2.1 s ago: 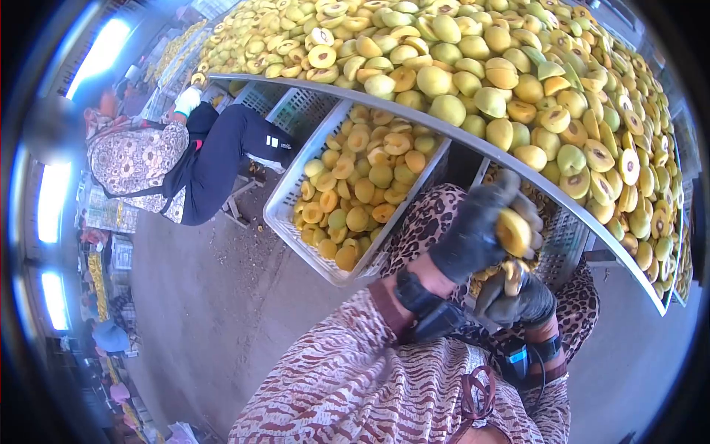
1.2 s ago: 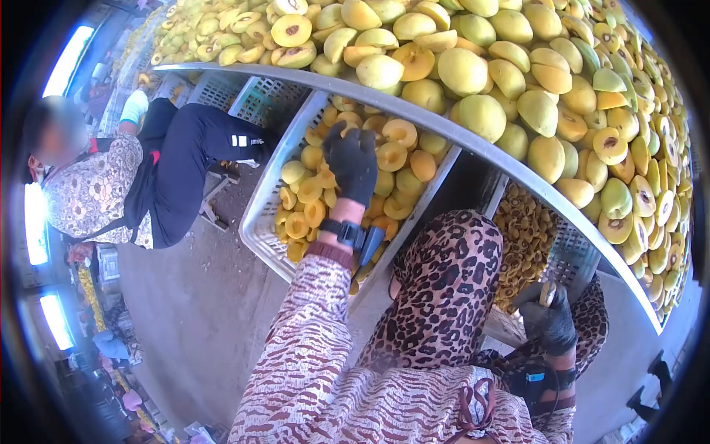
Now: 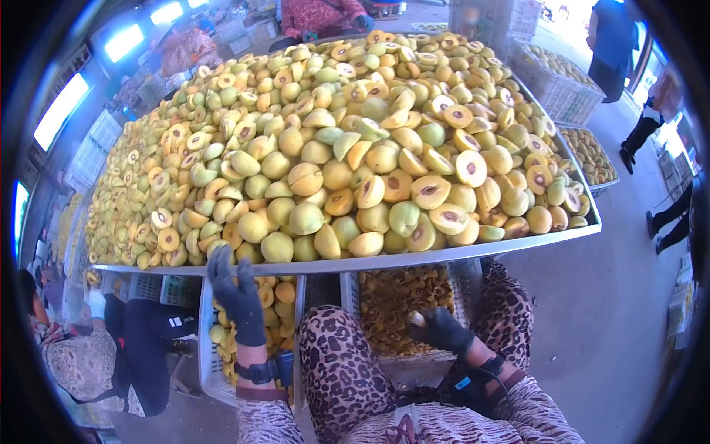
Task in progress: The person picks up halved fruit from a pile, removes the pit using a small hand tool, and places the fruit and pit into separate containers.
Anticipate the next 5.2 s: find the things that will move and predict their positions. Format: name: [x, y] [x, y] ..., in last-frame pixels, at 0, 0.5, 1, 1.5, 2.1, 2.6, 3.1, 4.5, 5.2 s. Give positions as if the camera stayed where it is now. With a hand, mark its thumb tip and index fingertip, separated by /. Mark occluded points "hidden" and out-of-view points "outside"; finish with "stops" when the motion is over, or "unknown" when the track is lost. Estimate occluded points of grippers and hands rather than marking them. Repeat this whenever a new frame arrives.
small pitting tool: [417, 319] [413, 314] [475, 291] [476, 300] [459, 306] [452, 316] hidden [402, 313] [433, 323]
yellow peach half: hidden hidden [437, 158] [473, 288] [462, 291] [473, 326] [374, 411] hidden hidden
left hand: [244, 261]/[228, 249] [403, 151]/[401, 135] [420, 139]/[433, 145] [454, 285]/[460, 267] [461, 289]/[461, 277] [463, 291]/[478, 304] [351, 381]/[390, 389] [244, 287]/[230, 278] [474, 180]/[465, 139]
right hand: [410, 332]/[415, 331] [413, 316]/[420, 315] [471, 298]/[474, 293] [473, 318]/[466, 318] [455, 320]/[455, 311] [439, 334]/[435, 322] [403, 383]/[400, 358] [394, 330]/[405, 318] [428, 332]/[431, 328]

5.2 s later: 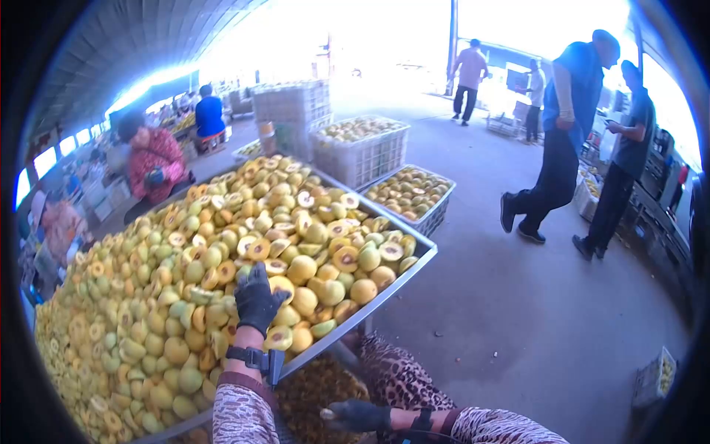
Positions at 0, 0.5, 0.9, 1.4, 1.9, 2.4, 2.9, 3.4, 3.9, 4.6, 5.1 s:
small pitting tool: [328, 414] [342, 365] [308, 426] [309, 421] outside [315, 433] [298, 442] [324, 431] [317, 408] [324, 390] [324, 386]
yellow peach half: [281, 289] [321, 380] [284, 424] [282, 423] outside hidden hidden hidden hidden hidden hidden
left hand: [286, 297]/[264, 270] [318, 381]/[312, 360] [262, 430]/[276, 412] [273, 422]/[273, 412] outside outside outside [154, 425]/[141, 420] [217, 288]/[196, 282] [293, 379]/[293, 359] [305, 370]/[301, 359]
right hand: [326, 423]/[331, 418] [333, 375]/[320, 370] [313, 433]/[304, 429] [300, 431]/[297, 428] outside outside outside [330, 431]/[329, 428] [318, 418]/[320, 412] [327, 405]/[316, 398] [322, 398]/[318, 396]

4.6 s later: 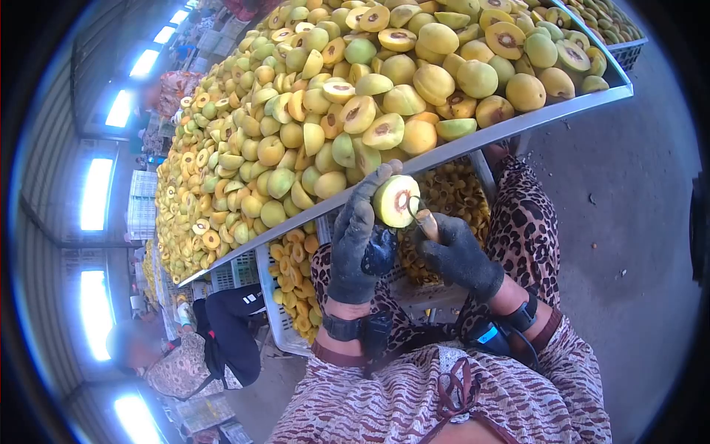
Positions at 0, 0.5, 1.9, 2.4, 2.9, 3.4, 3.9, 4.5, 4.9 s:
small pitting tool: [426, 222] [429, 215] [431, 224] [383, 236] [347, 250] [353, 257] [345, 266] [334, 278] [398, 248]
greenish peach half: [397, 201] [413, 197] [387, 225] [365, 231] [329, 244] [330, 251] [332, 267] [277, 278] [288, 333]
peach pit with flesh: hidden hidden hidden hidden hidden hidden hidden [338, 279] [399, 243]
left hand: [368, 205]/[386, 170] [399, 191]/[404, 171] [363, 236]/[374, 200] [338, 233]/[357, 210] [310, 246]/[323, 225] [308, 241]/[327, 235] [313, 247]/[330, 247] [253, 273]/[269, 263] [276, 331]/[282, 328]
right hand: [420, 246]/[411, 231] [418, 234]/[415, 228] [423, 238]/[427, 247] [382, 247]/[390, 250] [344, 260]/[350, 259] [350, 266]/[353, 258] [349, 278]/[356, 288] [337, 300]/[337, 269] [399, 266]/[401, 245]

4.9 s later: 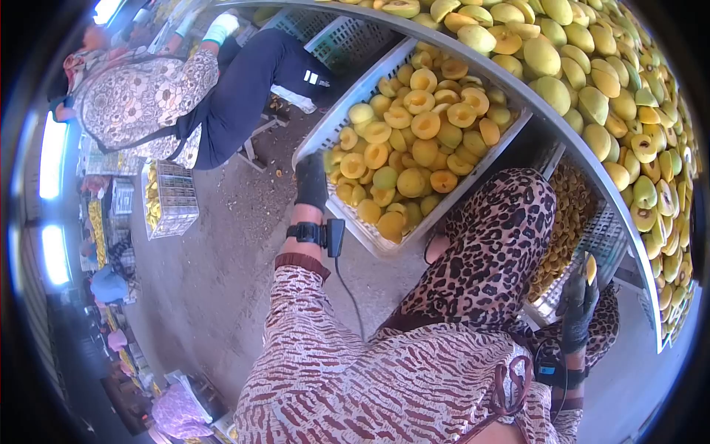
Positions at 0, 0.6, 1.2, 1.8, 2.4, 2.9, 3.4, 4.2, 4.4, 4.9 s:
small pitting tool: [585, 266] [610, 261] [599, 272] [616, 288] [614, 273] [610, 259] [606, 258] [601, 248] [600, 243] [612, 252]
yellow peach half: hidden hidden hidden [610, 32] [623, 248] [609, 242] [611, 240] [612, 235] [608, 227] [621, 237]
peach pit with flesh: [591, 268] [613, 266] hidden hidden hidden hidden hidden hidden hidden hidden
left hand: [318, 148]/[324, 149] [330, 145]/[326, 146] [559, 26]/outside [618, 56]/[610, 18] [632, 234]/[626, 216] [616, 216]/[618, 215] [612, 206]/[618, 217] [616, 209]/[615, 210] [608, 200]/[613, 207] [627, 211]/[624, 213]
right hand: [577, 280]/[580, 262] [599, 260]/[603, 248] [590, 281]/[589, 285] [613, 288]/[606, 296] [612, 283]/[602, 284] [607, 269]/[598, 265] [601, 266]/[597, 263] [596, 249]/[595, 251] [594, 246]/[595, 251] [607, 253]/[606, 257]

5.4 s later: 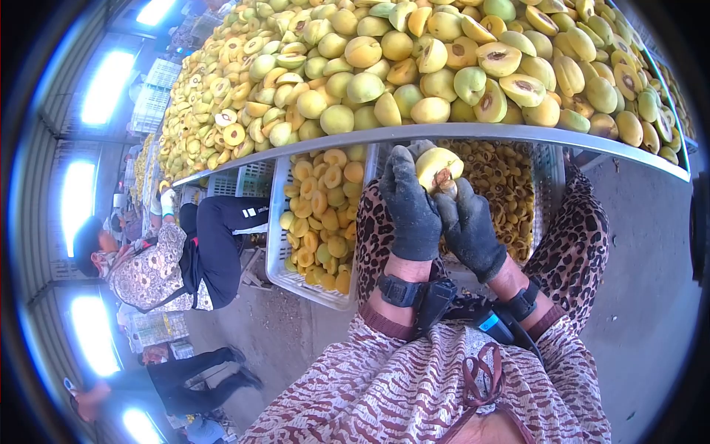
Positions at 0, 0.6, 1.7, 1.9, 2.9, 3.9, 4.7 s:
small pitting tool: [447, 188] [434, 200] [421, 236] [456, 220] [482, 205] [463, 170] [444, 207]
yellow peach half: [438, 169] [425, 185] [286, 225] hidden hidden hidden hidden
yellow peach half: hidden hidden hidden hidden [374, 56] [448, 150] [437, 182]
peach pit with flesh: hidden hidden [418, 221] [456, 210] hidden hidden hidden
left hand: [397, 153]/[425, 150] [400, 148]/[418, 162] [261, 229]/[280, 216] [318, 236]/[313, 236] [383, 40]/[357, 44] [408, 141]/[438, 120] [400, 149]/[432, 159]
right hand: [435, 196]/[444, 192] [432, 206]/[428, 218] [415, 251]/[420, 251] [457, 237]/[451, 243] [470, 215]/[484, 217] [453, 180]/[455, 187] [432, 222]/[428, 208]

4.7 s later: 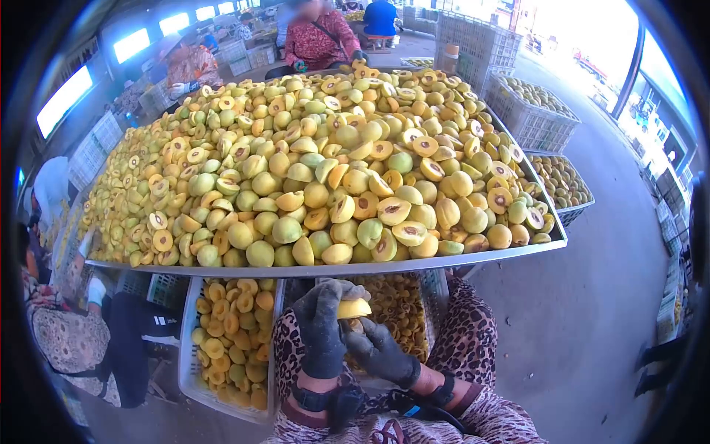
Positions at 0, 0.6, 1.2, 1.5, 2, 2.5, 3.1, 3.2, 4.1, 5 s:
small pitting tool: [355, 325] [362, 336] [368, 346] [382, 333] [411, 308] [373, 313] [357, 322] [356, 321] [356, 340] [361, 342]
yellow peach half: [353, 307] [329, 387] hidden hidden hidden hidden hidden hidden hidden hidden
yellow peach half: hidden hidden hidden hidden [331, 191] [360, 299] [346, 310] [344, 309] [347, 330] hidden
left hand: [327, 286]/[348, 293] [320, 370]/[336, 369] [269, 335]/[261, 327] [235, 243]/[232, 238] [325, 190]/[330, 186] [344, 299]/[356, 283] [314, 290]/[347, 294] [314, 289]/[343, 293] [329, 308]/[347, 313] [259, 375]/[249, 364]
right hand: [347, 336]/[342, 327] [375, 389]/[365, 367] [367, 357]/[367, 350] [377, 342]/[384, 345] [405, 315]/[412, 319] [372, 323]/[372, 327] [351, 331]/[355, 333] [349, 330]/[347, 332] [345, 352]/[344, 356] [366, 359]/[364, 343]

